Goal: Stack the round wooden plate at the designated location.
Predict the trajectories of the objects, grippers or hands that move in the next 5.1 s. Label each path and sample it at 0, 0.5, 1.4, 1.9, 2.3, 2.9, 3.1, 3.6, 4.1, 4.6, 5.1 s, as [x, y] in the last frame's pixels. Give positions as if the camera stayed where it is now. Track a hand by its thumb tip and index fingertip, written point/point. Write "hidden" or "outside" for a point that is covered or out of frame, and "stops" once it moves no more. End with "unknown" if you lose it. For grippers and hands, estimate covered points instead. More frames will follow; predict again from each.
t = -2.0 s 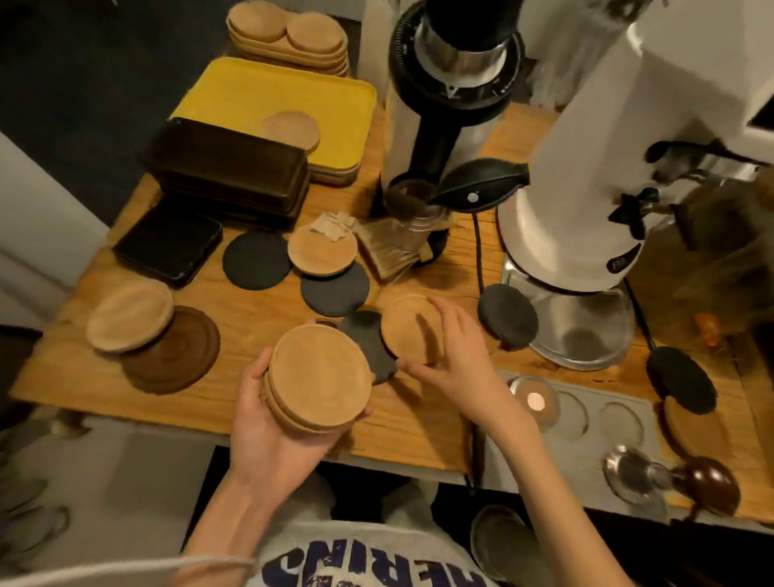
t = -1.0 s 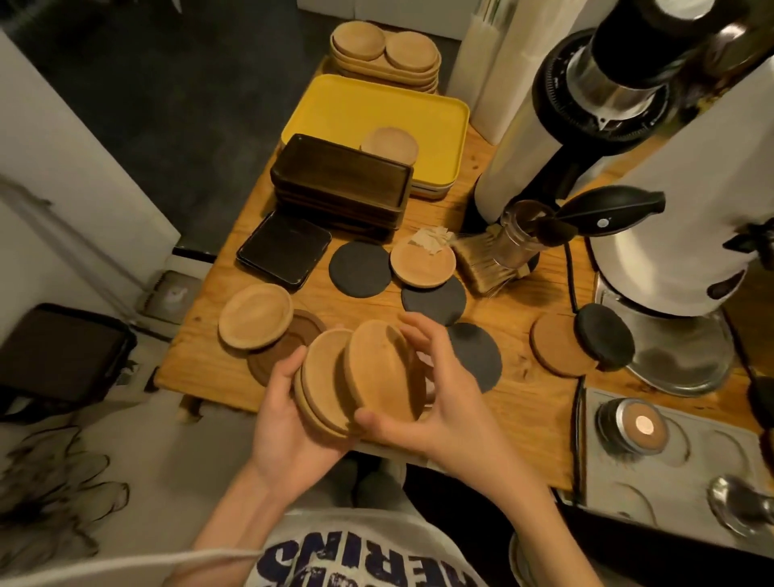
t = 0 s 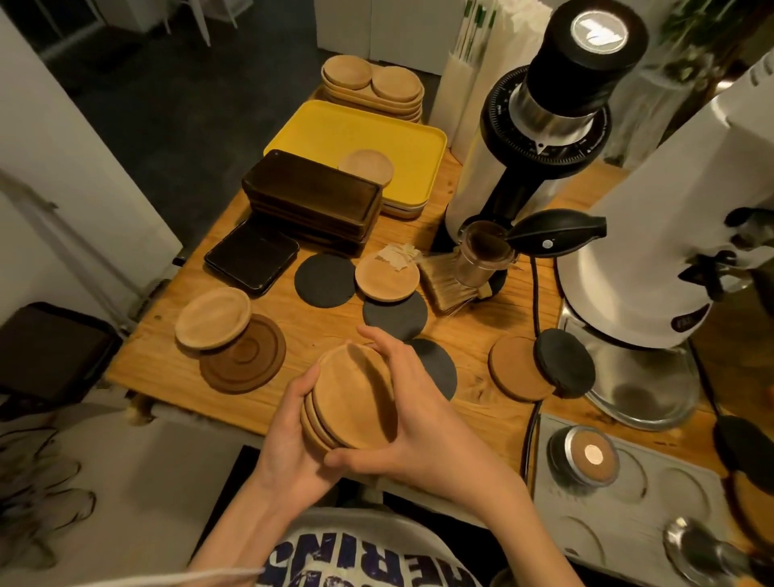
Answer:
stack of round light wooden plates: [329, 405] [282, 406] [93, 303] [67, 304] [62, 300] [68, 311] [83, 313] [104, 314] [168, 291] [202, 298] [200, 303]
round light wooden plate: [357, 397] [305, 392] [99, 296] [72, 300] [67, 295] hidden hidden hidden hidden hidden hidden
round light wooden plate: [213, 318] [213, 318] [215, 314] [219, 319] [201, 300] [112, 306] [126, 312] [128, 306] [199, 298] [225, 304] [223, 311]
round light wooden plate: [387, 275] [387, 275] [387, 275] [387, 275] [387, 275] [387, 275] [387, 275] [387, 275] [386, 273] [393, 278] [348, 295]
crumpled paper scrap: [398, 255] [398, 255] [398, 255] [398, 255] [398, 255] [398, 255] [398, 255] [398, 255] [398, 255] [401, 257] [367, 290]
left hand: [324, 373]/[364, 367] [281, 373]/[322, 362] [41, 260]/[126, 261] [17, 261]/[104, 263] [11, 258]/[104, 260] [48, 276]/[111, 297] [56, 275]/[138, 300] [49, 278]/[152, 302] [121, 252]/[207, 272] [151, 255]/[236, 287] [152, 258]/[235, 290]
right hand: [322, 464]/[355, 323] [276, 462]/[294, 320] [153, 327]/[209, 265] [153, 328]/[219, 276] [117, 308]/[203, 252] outside/[113, 247] [21, 332]/[127, 254] [28, 335]/[130, 245] [333, 274]/[400, 255] [350, 275]/[413, 248] [303, 276]/[367, 271]

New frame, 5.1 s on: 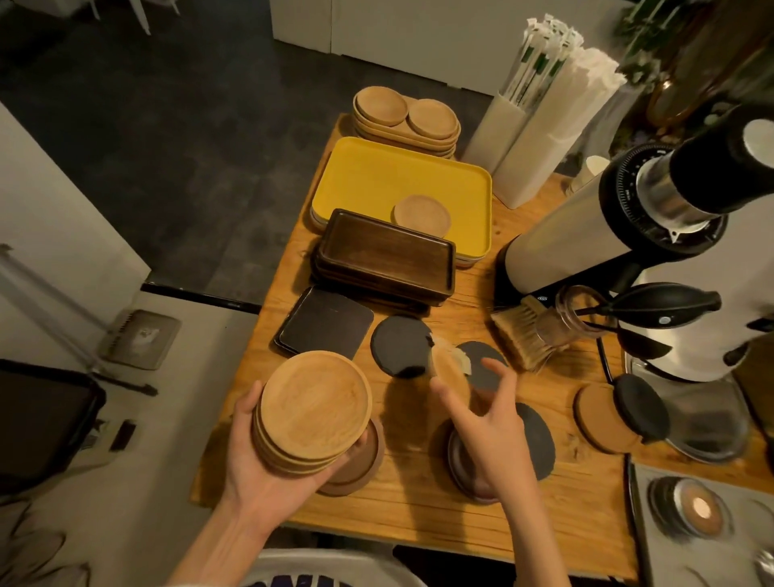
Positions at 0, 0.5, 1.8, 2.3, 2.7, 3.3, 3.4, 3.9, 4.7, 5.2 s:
stack of round light wooden plates: [312, 413] [245, 447] outside [56, 374] [50, 281] [171, 205] [197, 183] [273, 152] [299, 135] [295, 135]
round light wooden plate: [316, 404] [252, 437] hidden hidden hidden hidden hidden hidden hidden hidden
round light wooden plate: [449, 373] [327, 426] outside [69, 368] [59, 279] [178, 202] [203, 181] [277, 151] [302, 133] [299, 135]
round light wooden plate: [421, 215] [421, 215] [421, 215] [421, 215] [421, 215] [421, 215] [421, 215] [421, 215] [422, 211] [397, 174]
crumpled paper scrap: [460, 361] [446, 351] stops
left hand: [267, 379]/[329, 382] [205, 417]/[282, 414] outside/[116, 543] [12, 349]/[115, 350] [40, 267]/[78, 288] [158, 186]/[202, 217] [188, 165]/[225, 197] [260, 116]/[299, 161] [289, 98]/[324, 146] [285, 98]/[320, 146]
right hand: [439, 380]/[482, 354] [285, 450]/[375, 380] outside/[94, 527] outside/[100, 316] outside/[71, 236] [115, 204]/[199, 170] [149, 173]/[227, 146] [258, 127]/[312, 111] [379, 205]/[434, 186] [355, 165]/[419, 150]

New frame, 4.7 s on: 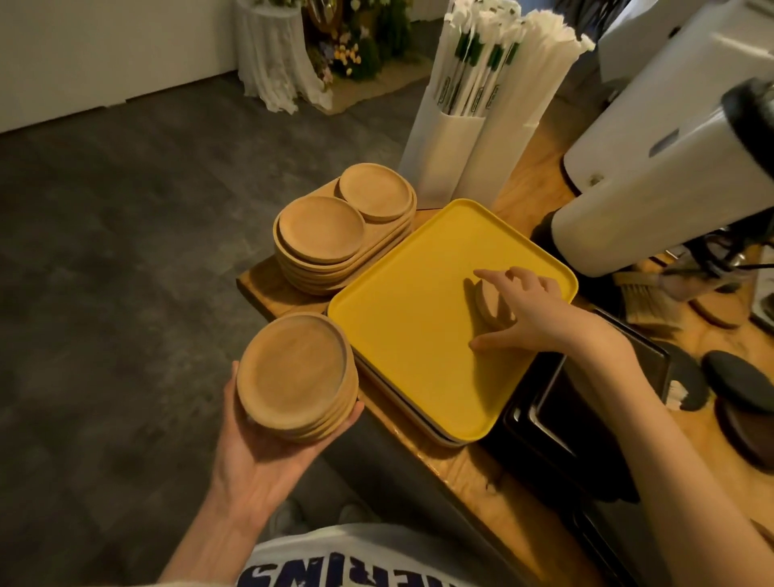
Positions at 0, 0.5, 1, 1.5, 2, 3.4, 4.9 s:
stack of round light wooden plates: [299, 379] [311, 389] [298, 403] [269, 406] [279, 385] [218, 302] [282, 321]
round light wooden plate: [294, 370] [309, 381] hidden hidden hidden hidden hidden
round light wooden plate: [503, 301] [484, 300] [289, 389] [273, 393] [274, 374] [382, 168] [383, 167]
left hand: [250, 358]/[315, 347] [263, 371]/[324, 355] [262, 381]/[319, 369] [237, 383]/[285, 366] [244, 379]/[295, 370] [174, 287]/[201, 282] [263, 302]/[286, 288]
right hand: [470, 342]/[477, 265] [451, 342]/[472, 251] [260, 479]/[268, 308] [255, 484]/[240, 321] [240, 461]/[259, 290] [349, 196]/[383, 126] [295, 385]/[209, 250]

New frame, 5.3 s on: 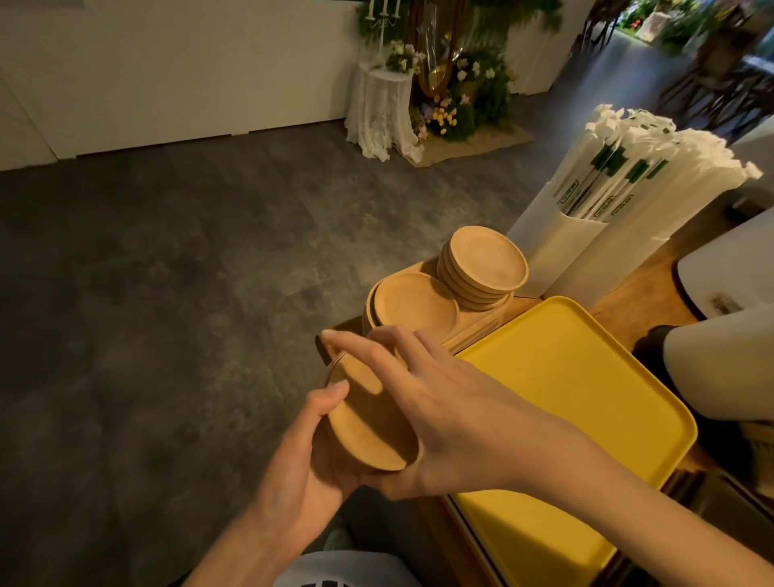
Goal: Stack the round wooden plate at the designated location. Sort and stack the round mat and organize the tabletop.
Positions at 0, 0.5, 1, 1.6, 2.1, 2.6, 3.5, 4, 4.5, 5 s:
stack of round light wooden plates: [369, 414] [423, 259] [409, 290] [417, 298] [423, 304] stops
left hand: [349, 391]/[380, 371] [298, 367]/[329, 336] [284, 373]/[326, 352] [299, 402]/[298, 413] [258, 474]/[213, 522] outside outside outside outside outside
right hand: [368, 497]/[324, 330] [400, 315]/[413, 186] [393, 336]/[388, 229] [400, 344]/[395, 237] [445, 441]/[450, 439] outside outside outside outside outside

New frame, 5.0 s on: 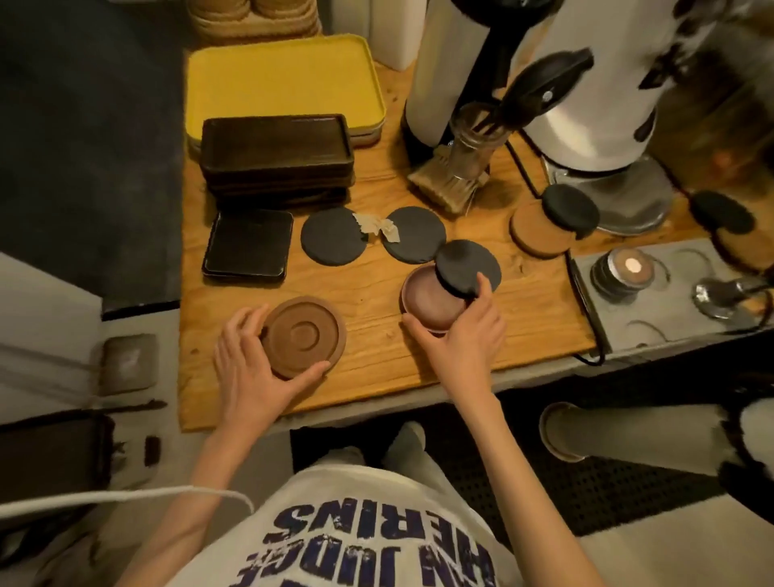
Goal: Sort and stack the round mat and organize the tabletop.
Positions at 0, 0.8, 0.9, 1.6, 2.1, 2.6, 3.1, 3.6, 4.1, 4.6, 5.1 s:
brown grooved wooden saucer: [304, 336] [303, 337] [303, 337] [259, 339] [261, 338] [258, 338] stops
reddish-brown round dish: [435, 298] [433, 294] [435, 293] [420, 317] [415, 330] [359, 344] [333, 344] [344, 322] [350, 324] stops
round dark grey mat: [468, 267] [468, 267] [468, 267] [468, 267] [468, 267] [468, 267] [468, 267] [468, 267] [444, 286] stops
left hand: [325, 363]/[261, 303] [334, 364]/[277, 303] [333, 364]/[277, 304] [290, 363]/[232, 307] [291, 362]/[233, 309] [289, 366]/[234, 306] [285, 366]/[236, 305] [287, 362]/[240, 304] [269, 344]/[222, 309] [234, 341]/[205, 336] [234, 340]/[205, 337]
right hand: [405, 312]/[481, 277] [401, 309]/[474, 271] [404, 308]/[476, 273] [390, 326]/[451, 298] [390, 336]/[432, 299] [333, 364]/[383, 309] [302, 376]/[344, 300] [315, 348]/[356, 287] [418, 317]/[456, 270] [420, 308]/[457, 258] [423, 312]/[459, 259]

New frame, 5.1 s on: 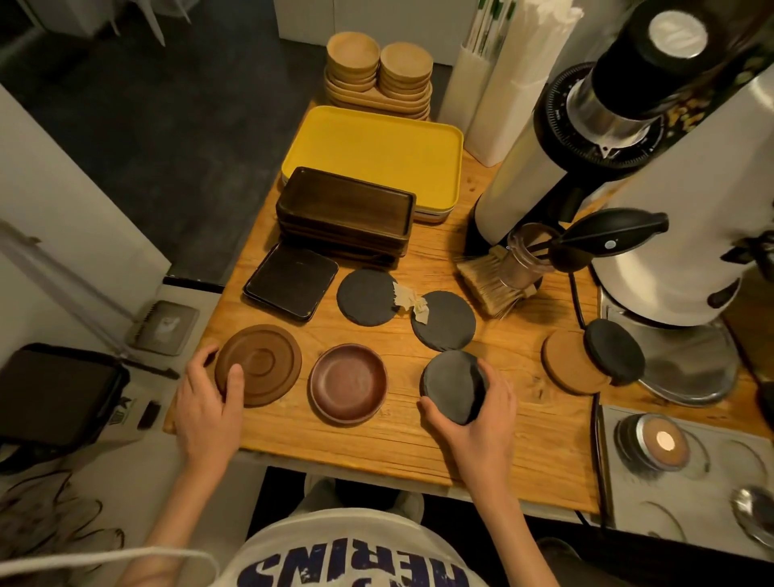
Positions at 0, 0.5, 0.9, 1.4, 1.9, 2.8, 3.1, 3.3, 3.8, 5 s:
crumpled paper scrap: [411, 301] [411, 301] [411, 301] [412, 292] [481, 315] [478, 352] [480, 371] [480, 370] hidden outside
round dark grey mat: [455, 387] [402, 364] [362, 352] [345, 339] [367, 303] [368, 296] stops
left hand: [239, 365]/[219, 350] [339, 360]/[346, 348] [336, 357]/[343, 366] [323, 344]/[329, 352] [348, 304]/[349, 315] [356, 295]/[337, 276] [365, 297]/[344, 270] [364, 298]/[343, 274] [318, 374]/[314, 361] outside
right hand: [424, 401]/[477, 361] [369, 388]/[425, 326] [364, 360]/[392, 309] [414, 307]/[415, 302] [481, 333]/[485, 320] [484, 357]/[478, 339] [471, 368]/[476, 354] [467, 366]/[476, 357] [489, 371]/[480, 359] outside

